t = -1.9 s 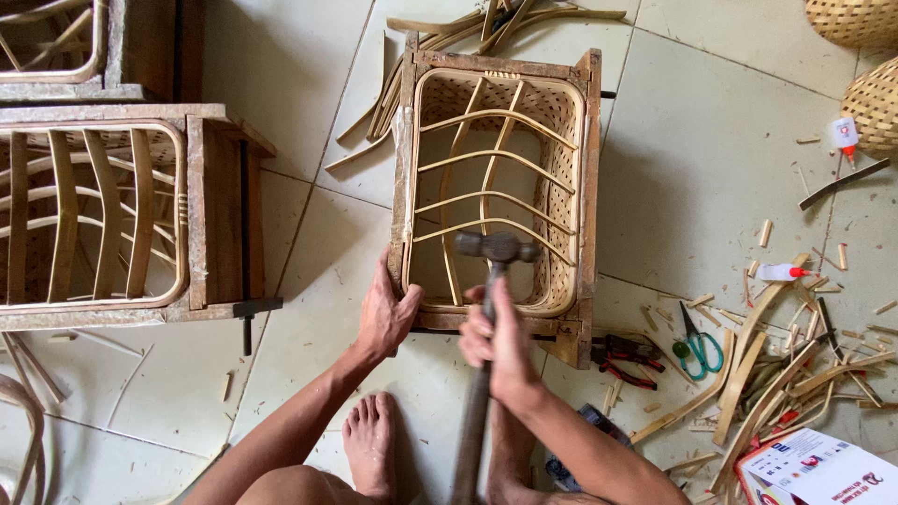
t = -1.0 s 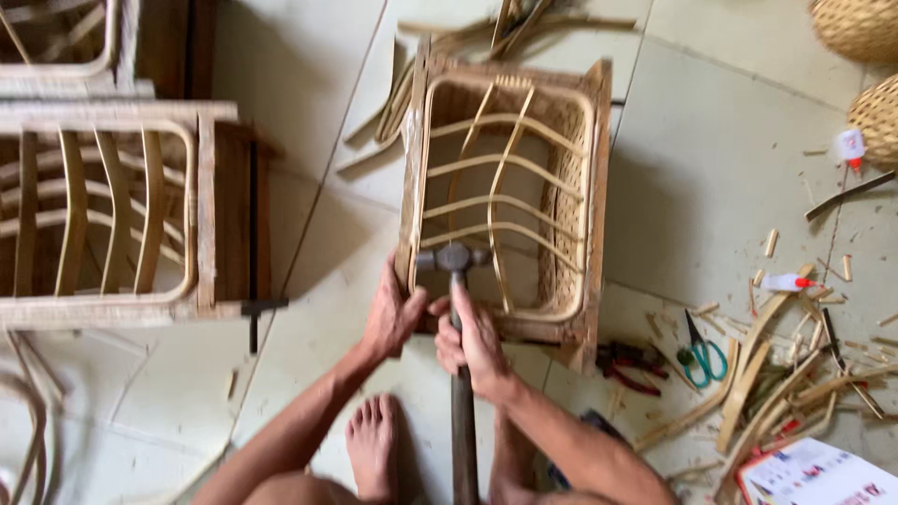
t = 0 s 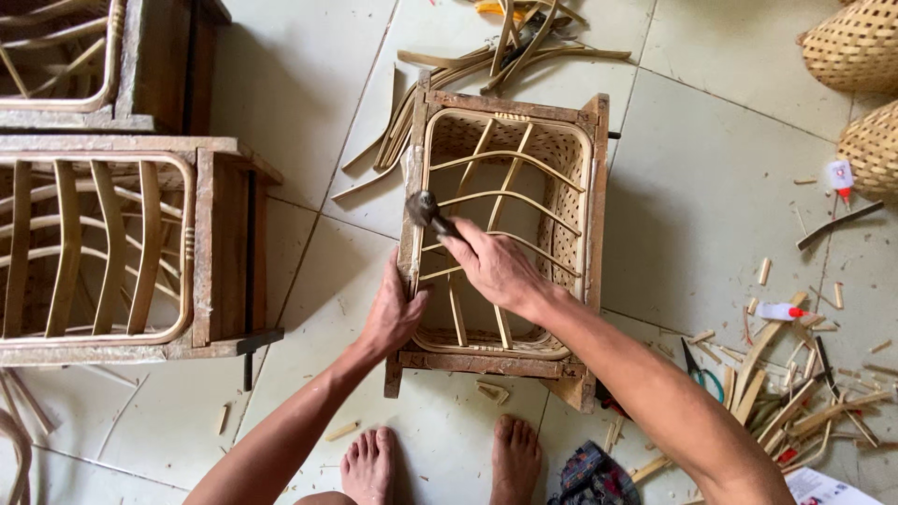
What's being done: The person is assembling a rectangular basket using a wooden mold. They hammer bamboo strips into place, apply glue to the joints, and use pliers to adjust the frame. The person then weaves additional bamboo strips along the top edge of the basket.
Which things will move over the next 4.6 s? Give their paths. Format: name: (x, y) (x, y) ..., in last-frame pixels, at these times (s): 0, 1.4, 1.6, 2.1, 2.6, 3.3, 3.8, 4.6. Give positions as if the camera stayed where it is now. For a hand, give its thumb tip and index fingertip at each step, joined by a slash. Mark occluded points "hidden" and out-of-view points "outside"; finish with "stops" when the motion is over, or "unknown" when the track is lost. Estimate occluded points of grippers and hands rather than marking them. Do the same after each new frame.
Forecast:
ball-peen hammer: (477, 260) (528, 142) (545, 159) (584, 180) (645, 190) (635, 374) (632, 393) (483, 408)
left hand: (427, 284)/(397, 235) (424, 291)/(400, 255) (446, 404)/(471, 367) (426, 395)/(466, 365) (430, 388)/(465, 361) (440, 383)/(442, 345) (403, 323)/(392, 284) (359, 322)/(396, 310)
right hand: (455, 239)/(448, 230) (507, 105)/(496, 115) (522, 117)/(509, 118) (558, 145)/(554, 149) (624, 152)/(617, 167) (622, 354)/(615, 330) (619, 366)/(609, 342) (456, 394)/(444, 354)

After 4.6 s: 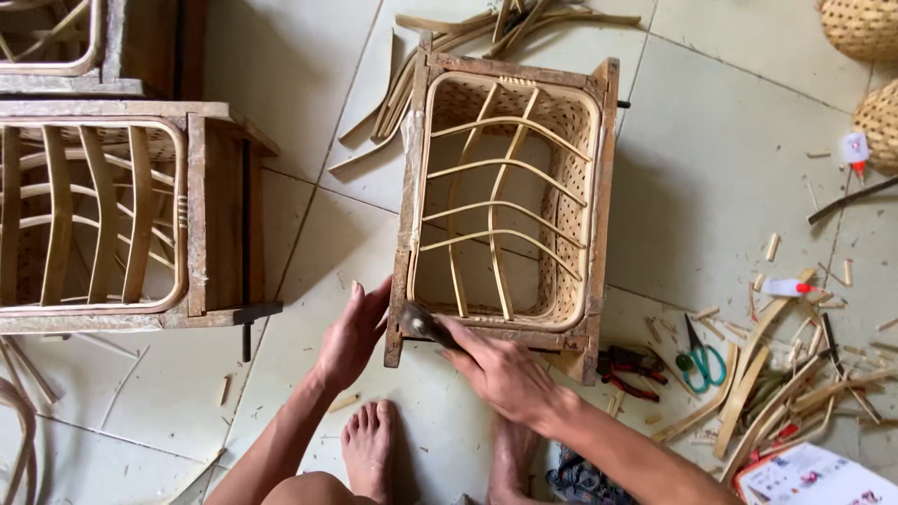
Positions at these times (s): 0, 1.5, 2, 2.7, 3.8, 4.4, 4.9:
ball-peen hammer: (480, 368) (476, 264) (646, 423) (630, 375) stops
small glue bottle with red nozzle: (786, 288) (786, 288) (786, 288) (786, 288) (532, 91) (489, 62) (482, 66)
left hand: (358, 285)/(395, 276) (424, 330)/(391, 280) (447, 356)/(432, 330) (405, 333)/(402, 301) (428, 121)/(389, 89) (427, 129)/(397, 93) (425, 129)/(397, 93)
right hand: (453, 355)/(442, 315) (444, 243)/(434, 224) (632, 402)/(647, 388) (695, 343)/(689, 344) (525, 130)/(532, 98) (501, 102)/(505, 69) (499, 99)/(499, 71)

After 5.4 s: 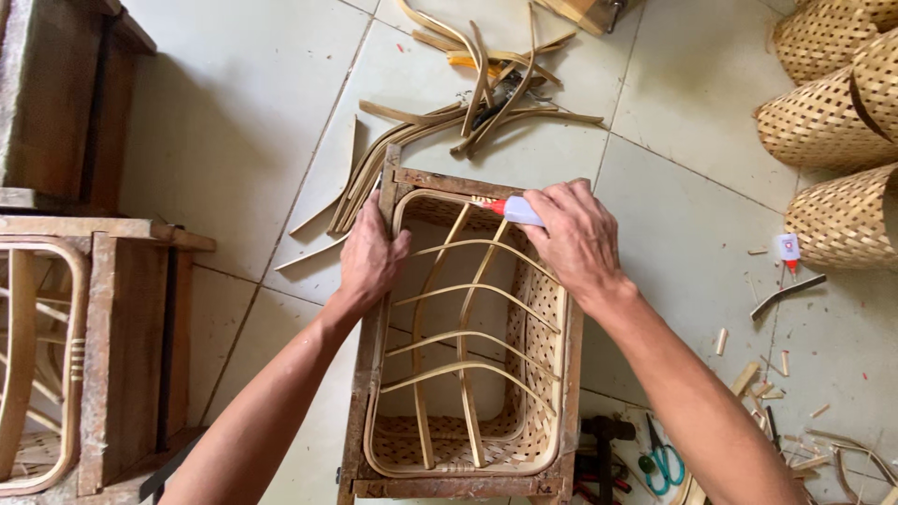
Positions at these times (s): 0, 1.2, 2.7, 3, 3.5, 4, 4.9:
small glue bottle with red nozzle: (518, 210) (556, 221) (587, 308) (585, 310) (582, 347) (583, 405) (569, 461)
left hand: (407, 233)/(374, 189) (404, 237)/(371, 194) (401, 239)/(374, 209) (400, 240)/(373, 207) (401, 240)/(371, 204) (402, 236)/(375, 201) (398, 231)/(372, 194)
right hand: (524, 225)/(528, 197) (559, 228)/(566, 213) (591, 313)/(579, 324) (590, 310)/(579, 324) (588, 348)/(577, 357) (588, 415)/(574, 411) (577, 470)/(565, 478)

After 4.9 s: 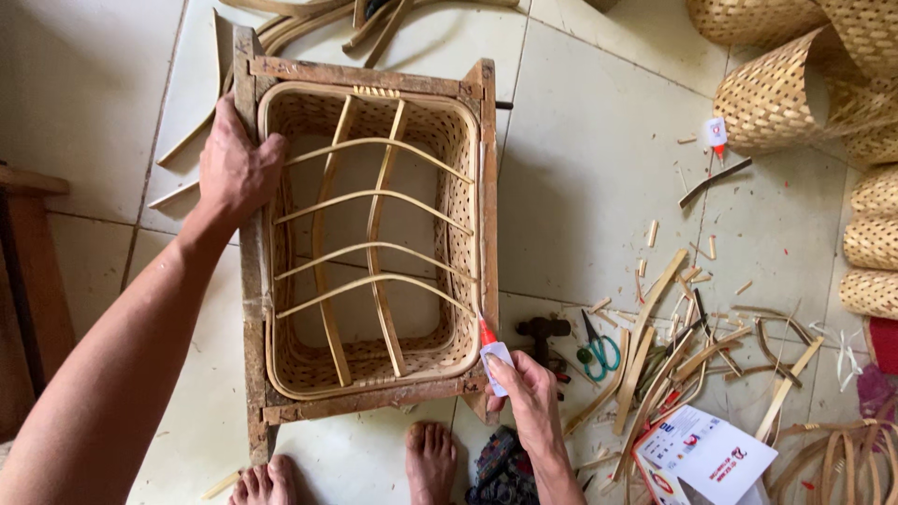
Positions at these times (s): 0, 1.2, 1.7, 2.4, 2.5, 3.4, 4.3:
small glue bottle with red nozzle: (495, 359) (476, 396) (456, 400) (410, 399) (407, 403) (359, 410) (277, 333)
left hand: (277, 140)/(239, 100) (284, 415)/(248, 352) (285, 412)/(251, 349) (290, 414)/(253, 350) (290, 415)/(251, 350) (292, 416)/(257, 351) (284, 408)/(263, 356)
right hand: (498, 362)/(492, 374) (488, 414)/(491, 377) (466, 421)/(466, 381) (423, 416)/(416, 379) (419, 420)/(411, 381) (373, 423)/(362, 391) (294, 317)/(264, 307)

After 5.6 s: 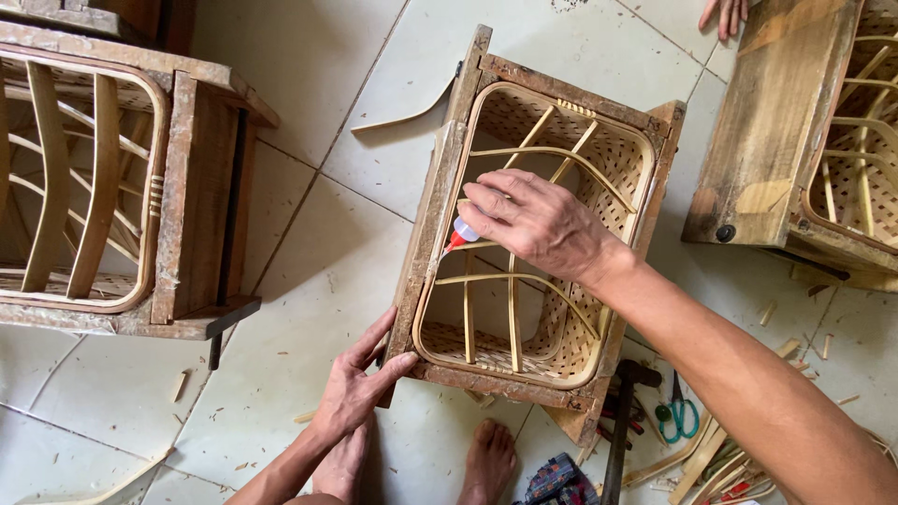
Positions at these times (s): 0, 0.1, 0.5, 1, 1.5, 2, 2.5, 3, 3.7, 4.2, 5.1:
small glue bottle with red nozzle: (464, 231) (464, 229) (470, 192) (504, 121) (499, 118) (515, 69) (515, 61) (536, 65) (465, 213) (603, 228) (614, 336)
left hand: (411, 359)/(393, 307) (410, 360)/(393, 308) (413, 355)/(394, 302) (414, 355)/(399, 303) (415, 353)/(401, 301) (415, 352)/(402, 301) (414, 349)/(402, 298) (406, 349)/(394, 298) (403, 358)/(391, 304) (394, 359)/(383, 309) (371, 356)/(360, 311)
right hand: (484, 219)/(466, 203) (483, 215)/(467, 202) (488, 172)/(475, 165) (522, 102)/(507, 97) (512, 93)/(504, 87) (532, 43)/(525, 40) (534, 36)/(525, 34) (559, 47)/(554, 38) (486, 204)/(470, 192) (596, 256)/(616, 226) (623, 345)/(605, 342)

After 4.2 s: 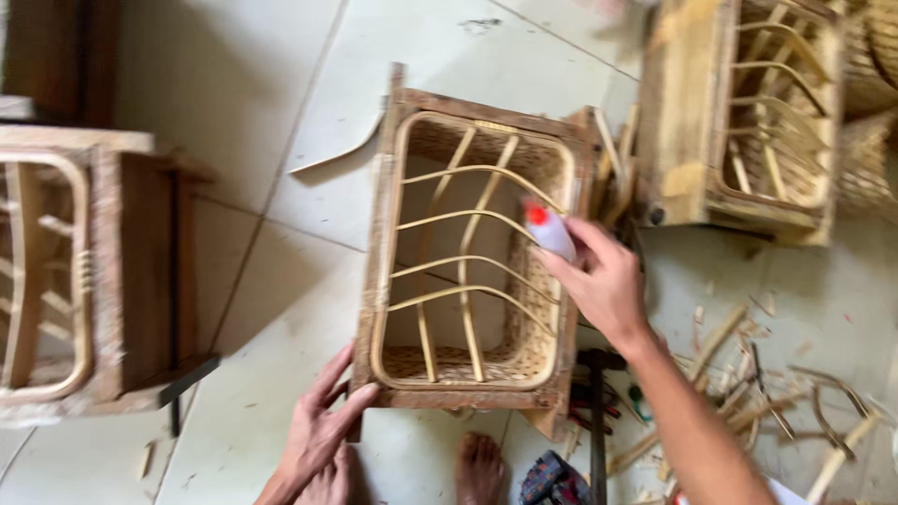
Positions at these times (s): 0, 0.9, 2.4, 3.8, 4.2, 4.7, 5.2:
small glue bottle with red nozzle: (550, 231) (582, 333) (556, 413) (580, 241) (546, 136) (546, 126) (651, 308)
left hand: (371, 390)/(356, 342) (351, 392)/(335, 347) (355, 380)/(340, 336) (364, 378)/(351, 331) (365, 382)/(350, 335) (372, 387)/(358, 338) (362, 163)/(361, 108)
right hand: (548, 259)/(562, 228) (591, 340)/(576, 340) (554, 430)/(568, 395) (576, 258)/(587, 233) (548, 155)/(558, 119) (550, 138)/(557, 113) (633, 309)/(649, 305)

